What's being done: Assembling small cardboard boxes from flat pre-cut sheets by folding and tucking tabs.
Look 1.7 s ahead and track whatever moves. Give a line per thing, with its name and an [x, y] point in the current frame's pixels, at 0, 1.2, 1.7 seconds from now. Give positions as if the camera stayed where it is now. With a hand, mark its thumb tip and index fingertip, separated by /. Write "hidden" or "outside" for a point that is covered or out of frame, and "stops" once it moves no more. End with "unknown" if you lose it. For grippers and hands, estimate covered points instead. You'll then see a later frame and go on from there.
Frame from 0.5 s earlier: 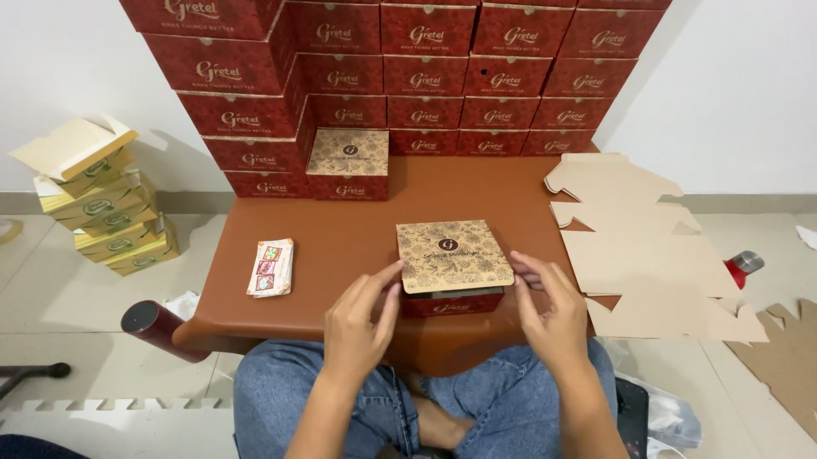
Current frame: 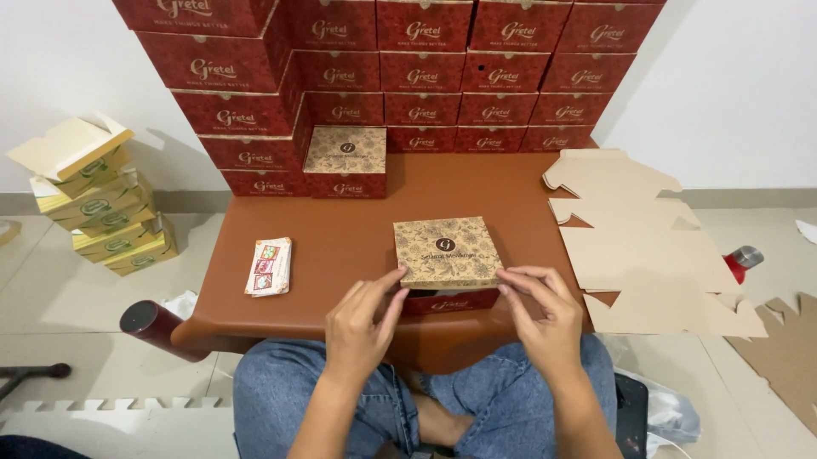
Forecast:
left hand: [401, 292]/[401, 267] [403, 300]/[405, 292] [402, 308]/[406, 296]

